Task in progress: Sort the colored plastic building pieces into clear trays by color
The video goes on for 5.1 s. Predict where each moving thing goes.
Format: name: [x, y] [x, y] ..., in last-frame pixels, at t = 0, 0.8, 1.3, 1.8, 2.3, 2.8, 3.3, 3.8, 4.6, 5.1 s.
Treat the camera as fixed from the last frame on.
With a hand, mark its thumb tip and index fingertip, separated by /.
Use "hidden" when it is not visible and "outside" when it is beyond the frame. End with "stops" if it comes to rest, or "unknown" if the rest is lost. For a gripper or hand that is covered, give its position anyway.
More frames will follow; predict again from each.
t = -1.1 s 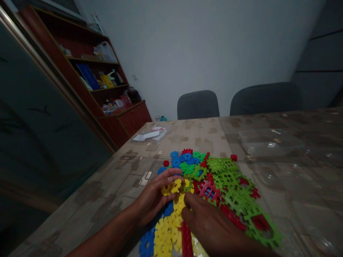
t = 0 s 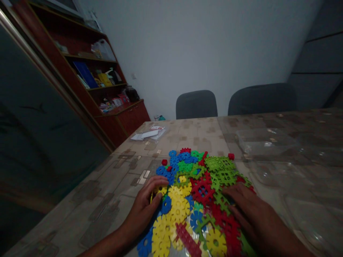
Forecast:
yellow snowflake disc: [160, 191] [196, 187] [206, 192] [212, 194] [207, 190] [213, 198] [256, 156] [255, 138] [250, 149] [250, 149]
yellow snowflake disc: [215, 242] [228, 213] [231, 216] [233, 223] [221, 213] [226, 201] [273, 154] [260, 134] [262, 143] [262, 143]
left hand: [163, 191]/[169, 189] [198, 182]/[204, 178] [204, 183]/[214, 179] [206, 191]/[221, 181] [203, 185]/[212, 175] [208, 194]/[219, 184] [178, 188]/[188, 193] [174, 215]/[187, 211] [176, 200]/[188, 196] [194, 220]/[204, 188]
right hand: [231, 203]/[219, 195] [216, 203]/[206, 190] [224, 205]/[208, 189] [216, 203]/[213, 189] [224, 217]/[214, 193] [215, 200]/[209, 195] [261, 151]/[263, 151] [259, 123]/[257, 130] [207, 251]/[196, 251] [224, 221]/[209, 198]

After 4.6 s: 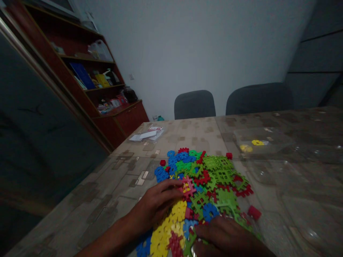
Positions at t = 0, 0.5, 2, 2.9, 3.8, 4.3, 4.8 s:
green square frame pieces: hidden hidden hidden [223, 196] [233, 203] [236, 197] [296, 157]
green square frame pieces: hidden hidden hidden hidden [198, 195] [199, 204] [200, 202]
left hand: [175, 200]/[187, 196] [192, 220]/[202, 187] [175, 182]/[188, 179] [204, 193]/[204, 188] [192, 183]/[191, 181] [196, 192]/[200, 188] [195, 194]/[205, 190]
right hand: [205, 250]/[194, 250] [222, 220]/[207, 197] [221, 169]/[221, 173] [225, 199]/[225, 200] [228, 203]/[230, 204] [234, 195]/[226, 186] [290, 151]/[281, 148]

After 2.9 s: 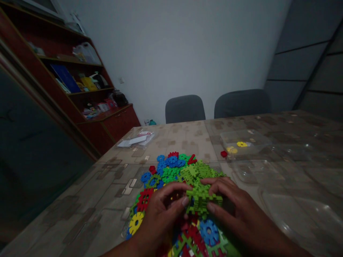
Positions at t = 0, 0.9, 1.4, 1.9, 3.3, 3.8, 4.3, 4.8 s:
green square frame pieces: [204, 200] [214, 206] [217, 200] [262, 159] [316, 134] [286, 149] stops
green square frame pieces: hidden [185, 201] [187, 209] [188, 207] [183, 204] [183, 204] [184, 205] [187, 210]
left hand: [190, 198]/[190, 192] [179, 188]/[179, 186] [183, 197]/[188, 192] [183, 199]/[192, 194] [172, 187]/[184, 186] [172, 188]/[181, 187] [179, 203]/[181, 198] [185, 204]/[180, 201]
right hand: [210, 202]/[210, 203] [212, 206]/[215, 207] [217, 198]/[211, 189] [263, 152]/[257, 149] [320, 132]/[318, 128] [228, 218]/[211, 215] [216, 223]/[205, 218] [223, 216]/[206, 208]

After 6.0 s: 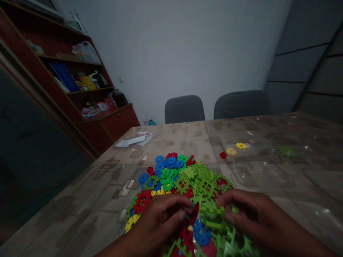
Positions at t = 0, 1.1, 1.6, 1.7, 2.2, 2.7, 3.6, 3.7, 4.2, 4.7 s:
green square frame pieces: [225, 226] [304, 141] [296, 155] stops
green square frame piece: hidden hidden hidden hidden [208, 254] [208, 244] [224, 231] [221, 226] [210, 237] [203, 235]
green square frame piece: hidden hidden [179, 254] [179, 254] [179, 254] outside [175, 229] [176, 229] [179, 208] [190, 225]
left hand: [185, 212]/[194, 210] outside/[203, 237] [186, 219]/[190, 219] [181, 207]/[184, 210] [169, 203]/[184, 206] outside/[184, 235] [174, 218]/[182, 218] [175, 214]/[181, 216] [177, 199]/[184, 194] [188, 225]/[195, 207]
right hand: [225, 214]/[217, 215] [315, 138]/[308, 133] [284, 179]/[270, 171] unknown

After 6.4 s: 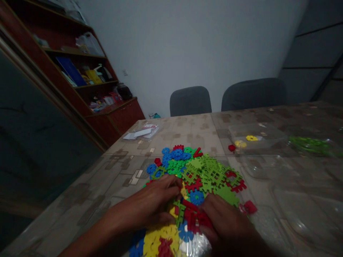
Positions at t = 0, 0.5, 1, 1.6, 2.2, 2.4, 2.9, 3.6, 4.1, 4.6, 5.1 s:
green square frame piece: [179, 212] [179, 212] [179, 212] [179, 212] [179, 212] [179, 212] [179, 212] [166, 180] [184, 200] [312, 136] [322, 131]
red solid square piece: [197, 218] [222, 216] [217, 243] [218, 233] [222, 236] stops
right hand: [205, 221]/[200, 216] [227, 210]/[223, 214] [222, 246]/[209, 226] [226, 231]/[213, 224] [204, 231]/[191, 212] [211, 216]/[203, 212] [228, 233]/[216, 218] [211, 228]/[198, 223] [196, 201]/[195, 189] [311, 129]/[309, 127] [319, 127]/[322, 123]

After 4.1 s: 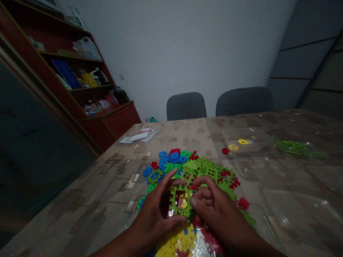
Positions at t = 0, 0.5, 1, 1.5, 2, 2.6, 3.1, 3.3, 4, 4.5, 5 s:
green square frame piece: [181, 201] [284, 139] [298, 135] [299, 139] [292, 142] [293, 145] stops
red square window piece: hidden [176, 204] [176, 204] [176, 204] [176, 204] [171, 203] [175, 202] [181, 201] [214, 221] [267, 150] [260, 154]
left hand: [185, 215]/[175, 171] [173, 215]/[186, 193] [172, 216]/[184, 195] [171, 215]/[183, 194] [171, 214]/[183, 195] [165, 204]/[177, 189] [174, 219]/[183, 190] [180, 217]/[188, 183] [201, 236]/[205, 196] [185, 206]/[196, 197] [187, 189]/[200, 186]
right hand: [192, 201]/[191, 191] [289, 134]/[289, 132] [299, 132]/[302, 128] [304, 131]/[308, 133] [291, 131]/[295, 138] unknown

